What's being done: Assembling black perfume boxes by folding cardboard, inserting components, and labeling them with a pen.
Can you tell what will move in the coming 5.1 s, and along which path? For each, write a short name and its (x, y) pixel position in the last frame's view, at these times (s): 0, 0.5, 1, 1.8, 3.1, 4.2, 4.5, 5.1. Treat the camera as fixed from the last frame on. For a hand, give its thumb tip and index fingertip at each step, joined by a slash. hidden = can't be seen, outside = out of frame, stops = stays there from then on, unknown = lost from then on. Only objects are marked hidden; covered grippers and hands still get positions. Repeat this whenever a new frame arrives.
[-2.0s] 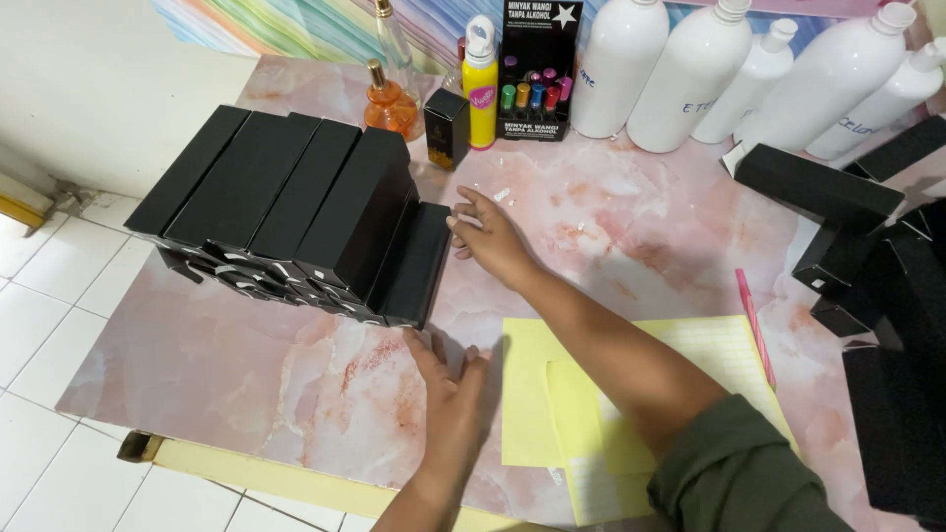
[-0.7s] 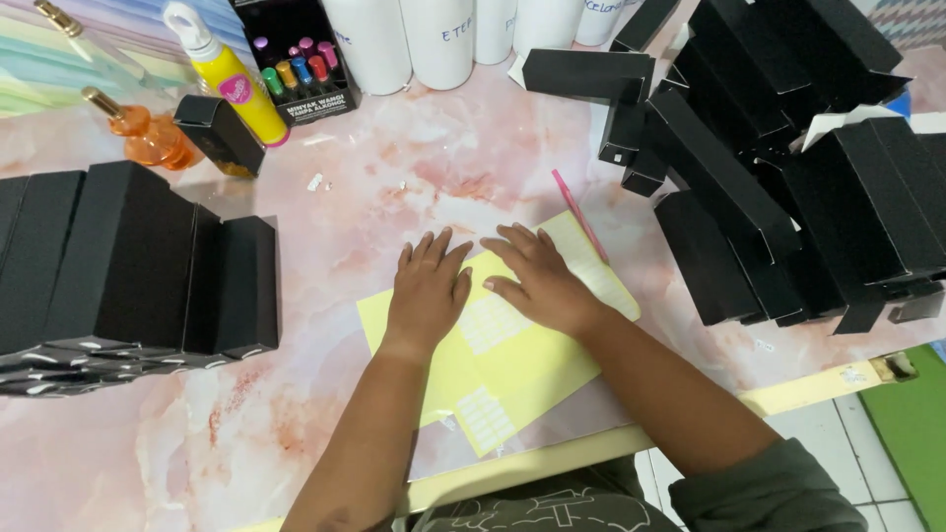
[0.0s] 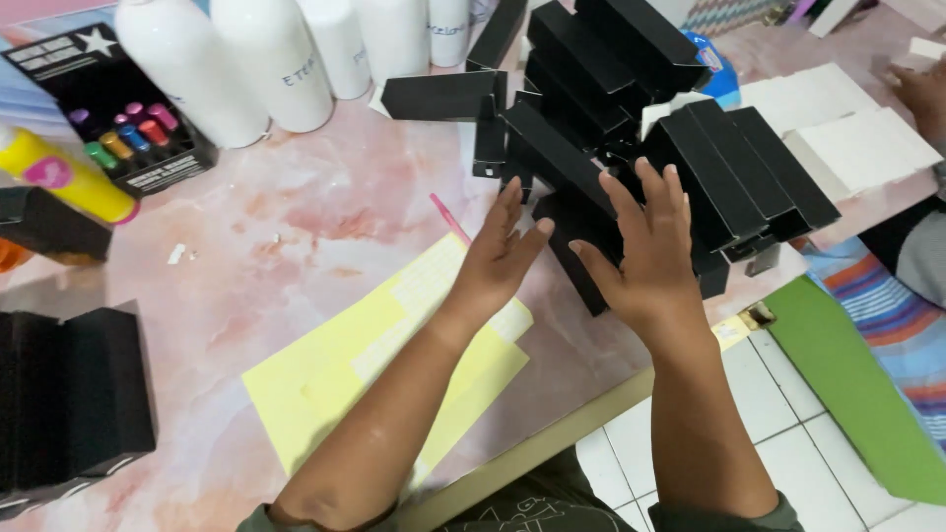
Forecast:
long black perfume box: (566, 163) (564, 168) (359, 239) (352, 271) (340, 267) (338, 268) (328, 268) (349, 292)
left hand: (553, 224)/(519, 182) (576, 197)/(522, 176) (282, 281)/(257, 253) (253, 309)/(271, 279) (313, 292)/(287, 276) (327, 301)/(281, 282) (323, 301)/(277, 281) (326, 304)/(311, 298)
right hand: (578, 243)/(605, 175) (601, 226)/(606, 182) (430, 232)/(417, 205) (416, 219)/(390, 207) (422, 244)/(418, 207) (409, 229)/(406, 211) (402, 229)/(396, 215) (370, 288)/(371, 271)

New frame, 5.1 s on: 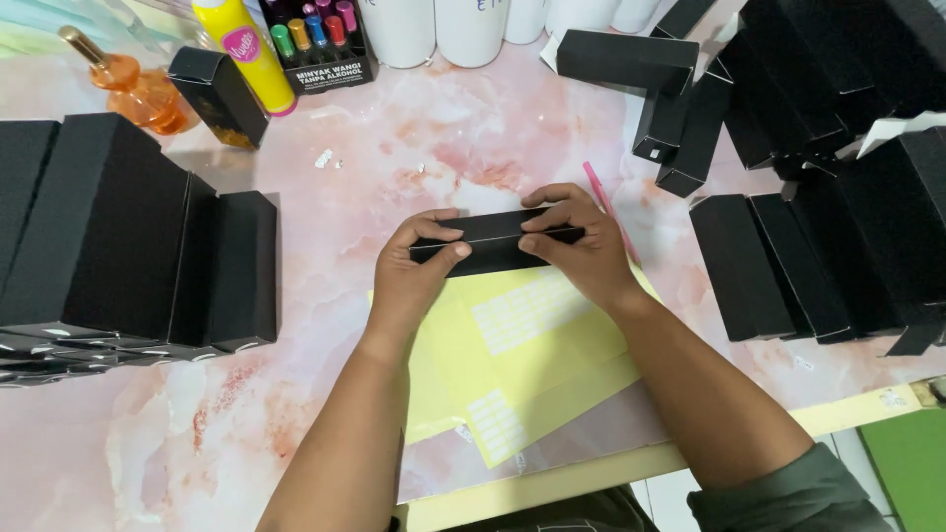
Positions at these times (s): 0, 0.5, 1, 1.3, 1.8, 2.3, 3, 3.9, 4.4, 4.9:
long black perfume box: (495, 242) (510, 238) (503, 228) (495, 239) (503, 239) (497, 242) (512, 246) (533, 252) (498, 216) (504, 225)
left hand: (474, 248)/(459, 239) (445, 232)/(452, 231) (424, 228)/(437, 205) (463, 242)/(445, 224) (487, 259)/(453, 244) (445, 224)/(442, 227) (504, 271)/(487, 243) (509, 285)/(451, 198) (478, 257)/(395, 184) (487, 264)/(407, 181)
right hand: (518, 244)/(525, 226) (545, 223)/(548, 204) (560, 218)/(563, 163) (541, 227)/(546, 213) (546, 237)/(546, 184) (530, 250)/(530, 218) (517, 245)/(522, 241) (472, 281)/(472, 283) (600, 180)/(600, 144) (599, 183)/(586, 161)

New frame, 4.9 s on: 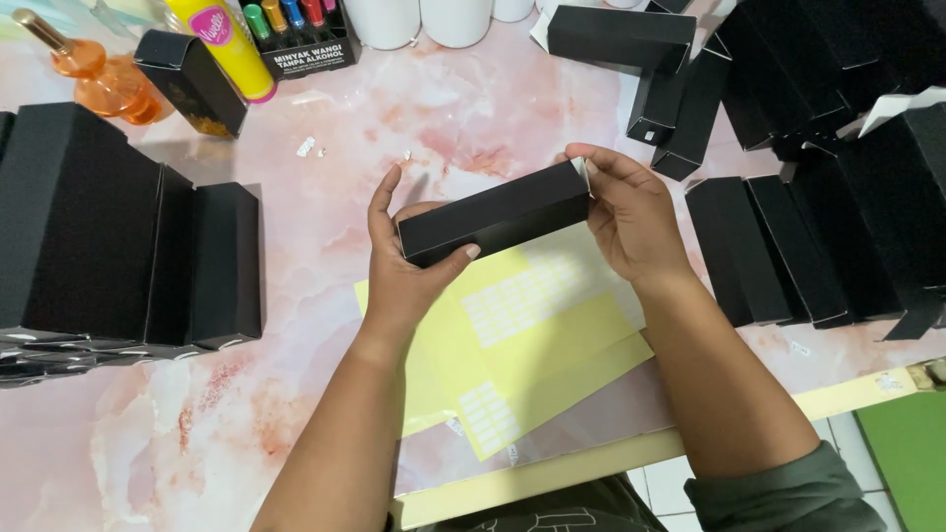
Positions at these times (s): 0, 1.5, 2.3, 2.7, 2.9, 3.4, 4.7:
long black perfume box: (494, 213) (502, 230) (503, 232) (530, 248) (533, 244) (482, 212) (488, 228)
left hand: (477, 254)/(391, 169) (469, 243)/(433, 183) (494, 265)/(451, 203) (509, 275)/(440, 184) (513, 276)/(443, 186) (481, 254)/(388, 171) (446, 233)/(440, 222)
right hand: (592, 167)/(579, 144) (535, 221)/(543, 213) (522, 226)/(528, 218) (486, 256)/(486, 257) (475, 270)/(479, 268) (623, 152)/(583, 139) (545, 208)/(535, 203)

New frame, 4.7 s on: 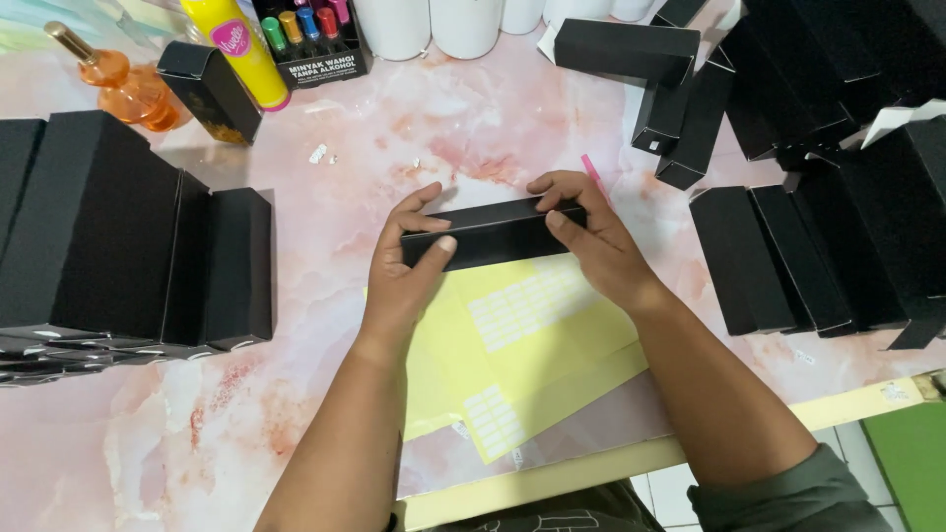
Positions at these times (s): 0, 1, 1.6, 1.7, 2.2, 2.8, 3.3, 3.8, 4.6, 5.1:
long black perfume box: (494, 233) (490, 229) (475, 209) (475, 207) (467, 206) (475, 213) (503, 227) (510, 227) (503, 226) (511, 224)
left hand: (453, 238)/(447, 227) (415, 240)/(412, 210) (414, 244)/(390, 187) (416, 217)/(405, 184) (433, 220)/(404, 211) (384, 224)/(371, 187) (422, 225)/(427, 210) (457, 237)/(456, 233) (455, 237)/(437, 223) (478, 259)/(465, 256)
right hand: (550, 214)/(541, 209) (585, 200)/(578, 182) (565, 195)/(571, 199) (557, 201)/(564, 205) (558, 212)/(568, 210) (555, 214)/(569, 205) (572, 206)/(571, 193) (543, 223)/(551, 211) (557, 205)/(560, 199) (546, 250)/(559, 175)

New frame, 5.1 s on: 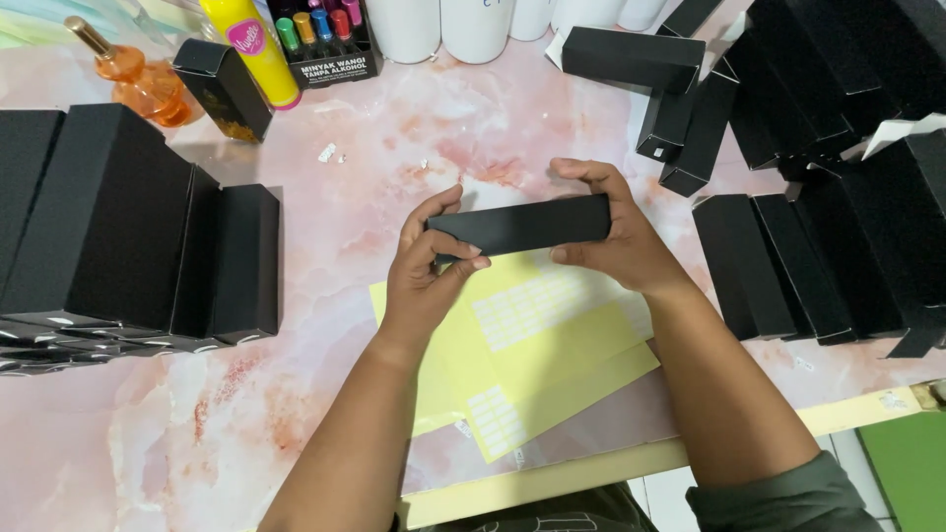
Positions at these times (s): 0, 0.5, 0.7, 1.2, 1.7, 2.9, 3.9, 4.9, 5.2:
long black perfume box: (519, 226) (519, 218) (515, 215) (542, 213) (531, 201) (512, 245) (503, 235) (428, 169) (435, 171)
left hand: (486, 259)/(473, 256) (434, 234)/(441, 233) (433, 222)/(438, 217) (470, 246)/(445, 177) (448, 226)/(440, 219) (476, 250)/(442, 194) (483, 241)/(438, 225) (388, 198)/(380, 195) (396, 200)/(386, 195)
right hand: (552, 253)/(567, 179) (582, 218)/(592, 211) (584, 211)/(594, 209) (574, 193)/(585, 183) (563, 234)/(586, 166) (551, 227)/(563, 206) (586, 186)/(558, 197) (631, 268)/(638, 244) (637, 256)/(638, 245)

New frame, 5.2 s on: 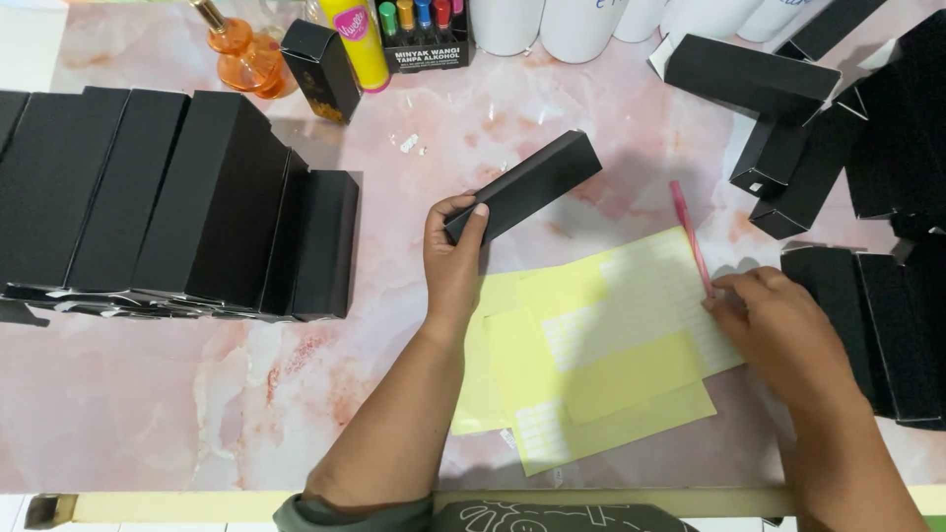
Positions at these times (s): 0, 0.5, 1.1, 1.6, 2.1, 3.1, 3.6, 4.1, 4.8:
pink pen: (692, 241) (697, 221) (775, 373) (715, 266) (711, 288) (719, 285) (707, 264) (694, 268) (689, 267)
yellow sheet of white labels: (634, 324) (634, 324) (643, 346) stops
right hand: (716, 299)/(717, 284) (719, 278)/(718, 283) (662, 343)/(678, 341) (621, 254)/(630, 279) (618, 268)/(631, 267) (618, 264)/(632, 260) (614, 262)/(627, 281) (609, 268)/(627, 291) (607, 268)/(630, 292)

